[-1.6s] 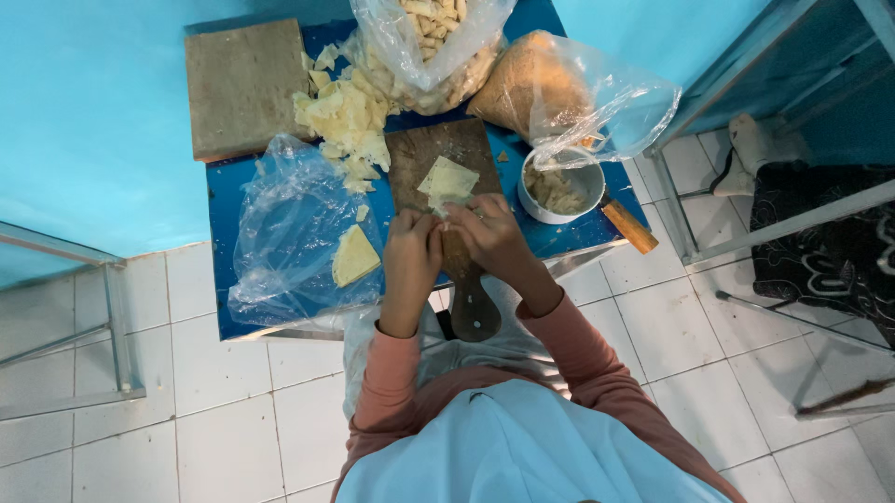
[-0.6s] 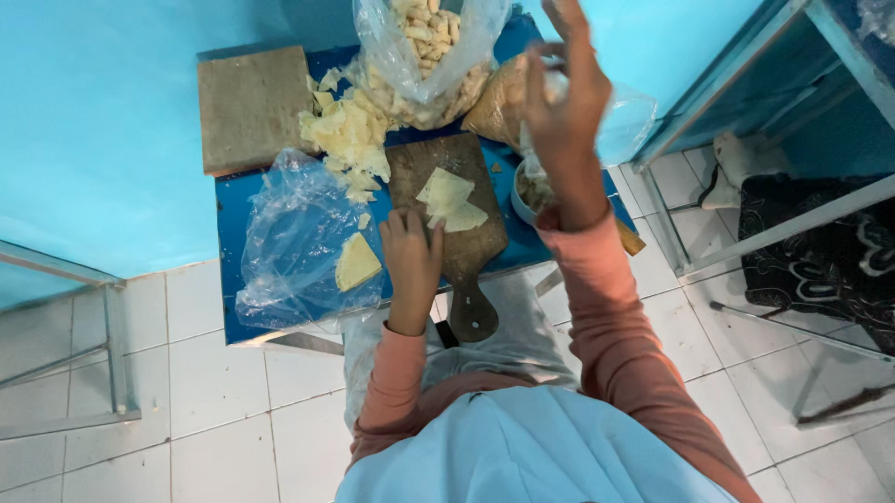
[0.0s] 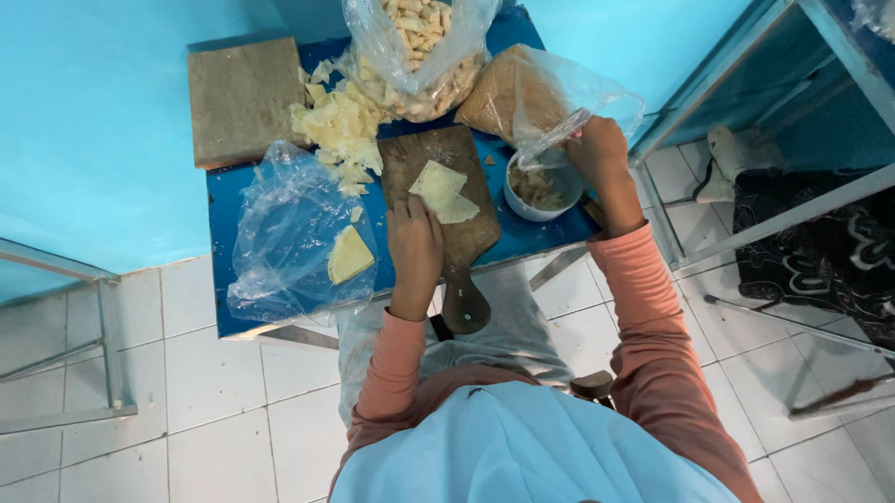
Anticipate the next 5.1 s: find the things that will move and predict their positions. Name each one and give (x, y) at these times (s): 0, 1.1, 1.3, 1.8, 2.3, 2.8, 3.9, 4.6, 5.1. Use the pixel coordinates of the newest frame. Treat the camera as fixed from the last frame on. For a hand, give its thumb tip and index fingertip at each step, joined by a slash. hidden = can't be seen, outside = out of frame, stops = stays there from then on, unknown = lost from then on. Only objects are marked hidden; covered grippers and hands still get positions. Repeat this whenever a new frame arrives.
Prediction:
pale triangular pastry wrapper: (456, 210) (448, 224) (447, 229) (446, 239) (448, 239) (448, 239) (442, 231) stops
white plastic spoon: (565, 137) (608, 131) (588, 170) (466, 234) (590, 174) hidden hidden hidden hidden
left hand: (433, 213)/(423, 203) (427, 231)/(423, 216) (428, 238)/(423, 219) (425, 243)/(418, 227) (431, 235)/(427, 231) (433, 245)/(436, 237) (441, 255)/(442, 243) (437, 245)/(435, 234) (435, 246)/(434, 236)
right hand: (561, 137)/(574, 132) (639, 131)/(651, 115) (632, 173)/(644, 158) (499, 246)/(500, 239) (620, 197)/(633, 195) (481, 240)/(495, 209) (462, 254)/(452, 224) (452, 238)/(441, 208) (452, 241)/(439, 218)

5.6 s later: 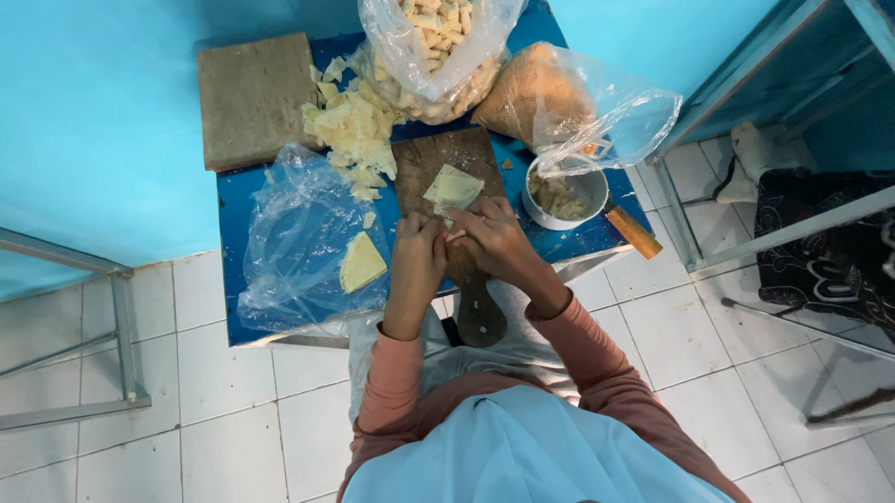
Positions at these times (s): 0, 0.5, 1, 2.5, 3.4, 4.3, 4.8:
pale triangular pastry wrapper: (447, 224) (441, 219) (479, 212) hidden hidden hidden hidden
pale triangular pastry wrapper: (454, 187) (454, 187) (455, 187) (456, 184) (485, 196) (461, 248) (461, 250)
white plastic spoon: hidden hidden hidden (585, 118) hidden (597, 194) (487, 242)
left hand: (441, 235)/(444, 225) (437, 222)/(433, 221) (456, 220)/(435, 196) (448, 194)/(435, 185) (487, 197)/(480, 189) (446, 254)/(438, 238) (441, 249)/(430, 230)
right hand: (454, 240)/(449, 212) (454, 228)/(443, 207) (474, 222)/(460, 168) (569, 120)/(596, 94) (552, 116)/(573, 86) (639, 193)/(661, 191) (517, 247)/(532, 246)

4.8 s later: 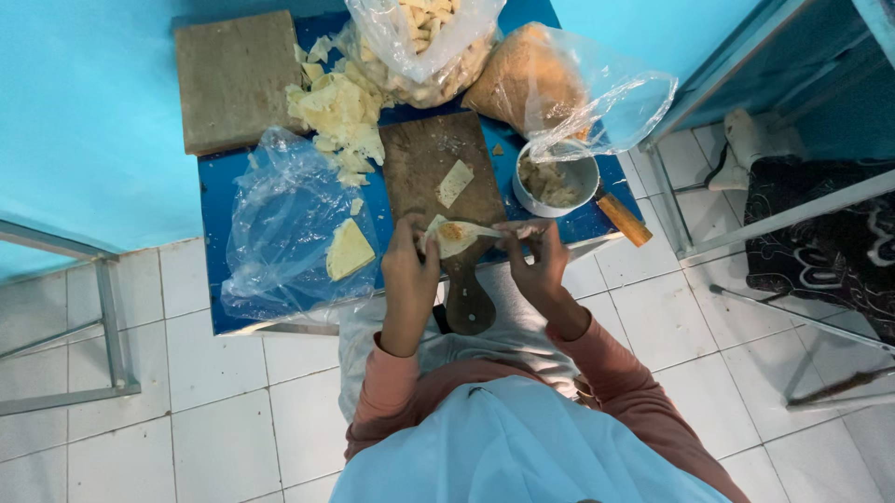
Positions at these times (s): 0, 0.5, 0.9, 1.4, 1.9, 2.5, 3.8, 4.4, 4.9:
pale triangular pastry wrapper: (452, 238) (452, 238) (451, 237) (449, 237) (451, 239) (449, 233) (446, 226) stops
white plastic spoon: (478, 229) (473, 234) (471, 234) (616, 170) (614, 135) stops
left hand: (432, 236)/(420, 217) (443, 237)/(424, 212) (438, 239)/(424, 213) (430, 244)/(417, 215) (425, 241)/(427, 227) (442, 249)/(445, 238) (441, 244)/(443, 236) (442, 248)/(442, 241) (434, 230)/(436, 225)
right hand: (508, 234)/(524, 233) (505, 242)/(517, 236) (505, 246)/(518, 244) (656, 187)/(703, 182) (477, 236)/(489, 211) (463, 241)/(469, 212) (460, 239)/(449, 208) (456, 242)/(445, 209) (452, 230)/(442, 206)

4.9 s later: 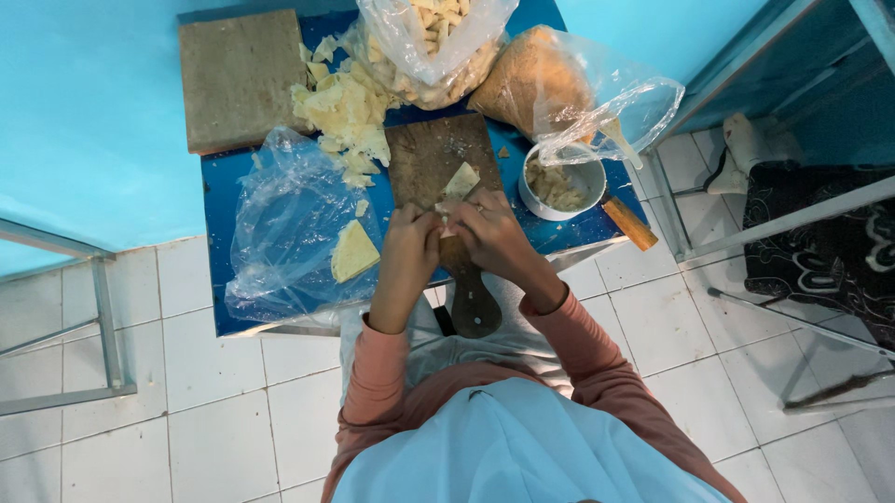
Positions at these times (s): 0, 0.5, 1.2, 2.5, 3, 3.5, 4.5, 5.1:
pale triangular pastry wrapper: (445, 224) (443, 219) (509, 220) hidden hidden hidden hidden hidden
pale folded pastry wrapper: (461, 182) (461, 182) (461, 182) (457, 208) (453, 220) (450, 232) (450, 238) (454, 238)
white plastic spoon: (618, 138) (618, 138) (618, 138) (611, 113) (578, 125) (612, 125) (468, 239) (593, 182)
left hand: (436, 232)/(438, 227) (434, 225)/(433, 219) (441, 208)/(438, 196) (438, 190)/(439, 190) (426, 221)/(430, 208) (423, 231)/(429, 220) (429, 238)/(422, 215) (431, 251)/(432, 229)
right hand: (454, 232)/(445, 207) (452, 221)/(440, 204) (519, 219)/(488, 180) (622, 113)/(640, 106) (575, 113)/(592, 94) (639, 113)/(659, 107) (506, 265)/(506, 270) (571, 181)/(598, 159)

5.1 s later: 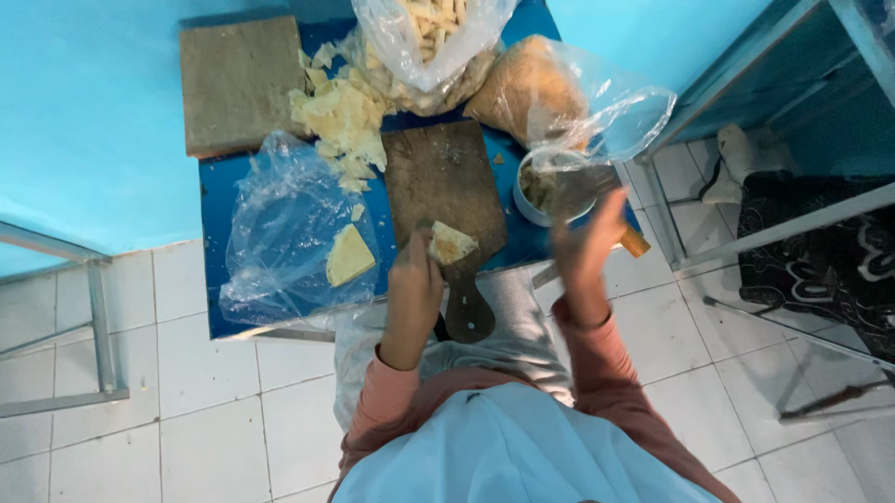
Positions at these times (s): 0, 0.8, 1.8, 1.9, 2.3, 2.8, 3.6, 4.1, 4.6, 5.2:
pale folded pastry wrapper: (450, 243) (454, 241) (450, 236) (450, 234) (448, 232) (443, 231) (440, 225) (468, 167) hidden hidden
stack of yellow triangular wrappers: (348, 256) (348, 256) (348, 256) (348, 256) (348, 256) (348, 256) (348, 256) (356, 250) (362, 239) (348, 252)
left hand: (428, 257)/(429, 234) (452, 255)/(450, 248) (451, 272)/(447, 253) (451, 267)/(447, 249) (440, 251)/(444, 239) (440, 248)/(443, 241) (432, 233)/(430, 229) (379, 248)/(367, 233) (374, 244)/(367, 239) (381, 247)/(397, 239)
right hand: (567, 188)/(593, 167) (476, 247)/(482, 209) (467, 258)/(456, 228) (466, 256)/(456, 224) (463, 247)/(456, 218) (456, 246)/(446, 213) (457, 235)/(442, 211) (484, 178)/(491, 138) (476, 40)/outside (400, 251)/(410, 190)

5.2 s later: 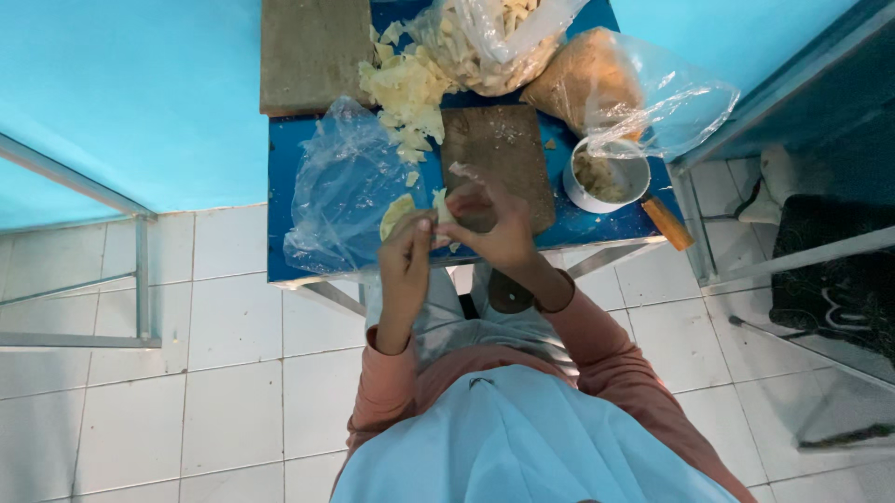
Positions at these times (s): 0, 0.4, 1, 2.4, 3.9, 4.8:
stack of yellow triangular wrappers: (396, 217) (396, 217) (396, 217) hidden (408, 222) (437, 218)
thin pale pastry wrapper: (442, 208) (459, 224) (471, 223) (483, 193) (489, 186) (489, 186)
left hand: (424, 223)/(439, 218) (457, 225)/(455, 224) (475, 232)/(474, 229) (421, 230)/(424, 226) (411, 247)/(396, 244) (433, 237)/(424, 222)
right hand: (440, 229)/(458, 170) (472, 243)/(486, 194) (483, 242)/(504, 198) (505, 193)/(511, 153) (478, 222)/(487, 186) (524, 209)/(539, 176)

